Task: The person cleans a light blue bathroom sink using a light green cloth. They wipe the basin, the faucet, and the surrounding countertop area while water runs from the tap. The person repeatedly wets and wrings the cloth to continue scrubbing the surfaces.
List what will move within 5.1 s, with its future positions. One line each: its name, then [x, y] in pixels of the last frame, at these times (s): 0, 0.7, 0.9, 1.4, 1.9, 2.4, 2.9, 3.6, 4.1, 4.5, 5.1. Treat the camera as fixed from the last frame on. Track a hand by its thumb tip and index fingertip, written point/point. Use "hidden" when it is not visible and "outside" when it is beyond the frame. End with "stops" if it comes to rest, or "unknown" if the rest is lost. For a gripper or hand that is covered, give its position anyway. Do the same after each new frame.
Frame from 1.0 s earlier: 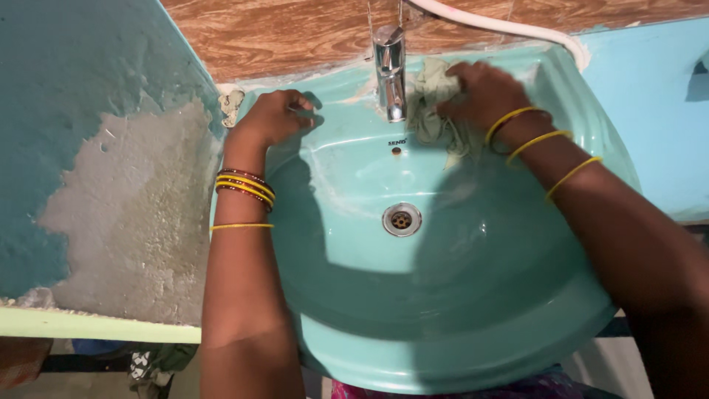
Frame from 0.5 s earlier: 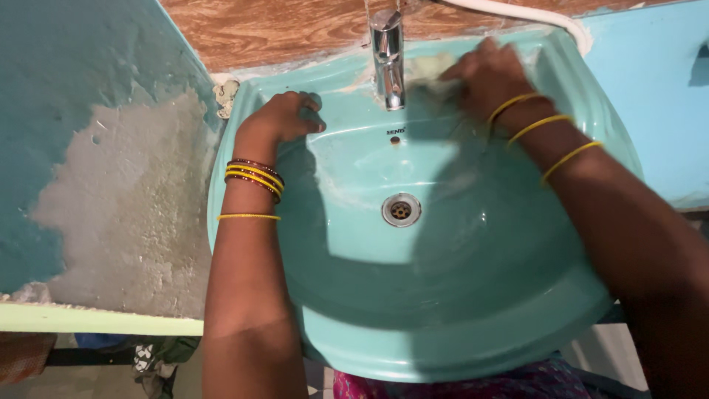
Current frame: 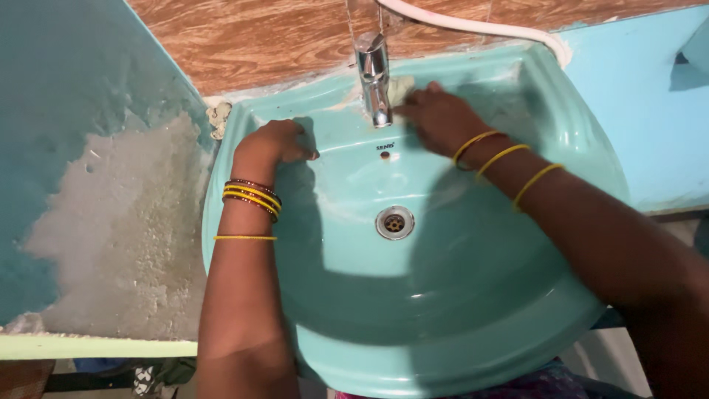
light green cloth: [405, 98] [429, 86] [428, 84] [495, 116] [386, 188] [272, 134] [337, 120] [294, 139] [359, 139] [290, 142] [364, 146]
left hand: [313, 161]/[301, 135] [319, 162]/[297, 144] [326, 155]/[299, 141] [324, 146]/[305, 141] [372, 178]/[370, 169] [286, 121]/[257, 117] [344, 129]/[335, 108] [285, 135]/[275, 123] [356, 138]/[350, 120] [274, 139]/[269, 132] [372, 138]/[366, 111]
right hand: [428, 124]/[403, 109] [436, 101]/[410, 78] [449, 89]/[429, 79] [491, 100]/[502, 98] [400, 166]/[378, 149] [408, 172]/[393, 160] [412, 191]/[395, 177] [417, 205]/[400, 190] stops

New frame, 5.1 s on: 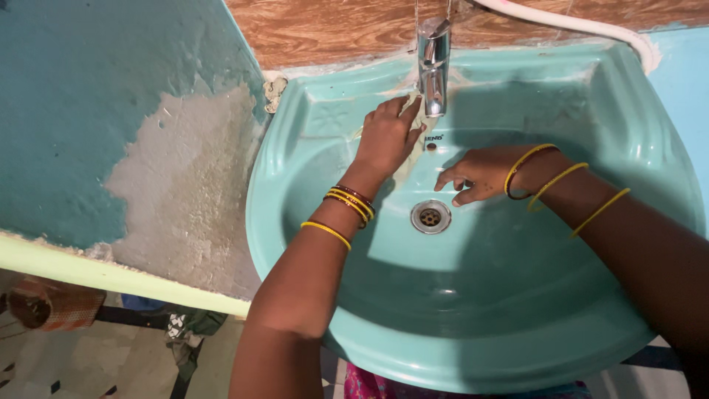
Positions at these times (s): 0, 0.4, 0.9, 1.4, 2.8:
light green cloth: [408, 135] [335, 133] [327, 114] [376, 137] [429, 164]
left hand: [417, 128]/[415, 99] [333, 131]/[328, 113] [315, 105]/[319, 83] [382, 132]/[372, 111] [307, 69]/[305, 66]
right hand: [457, 205]/[441, 186] [457, 204]/[443, 186] [457, 201]/[443, 183] [456, 191]/[446, 175] [421, 157]/[419, 133]

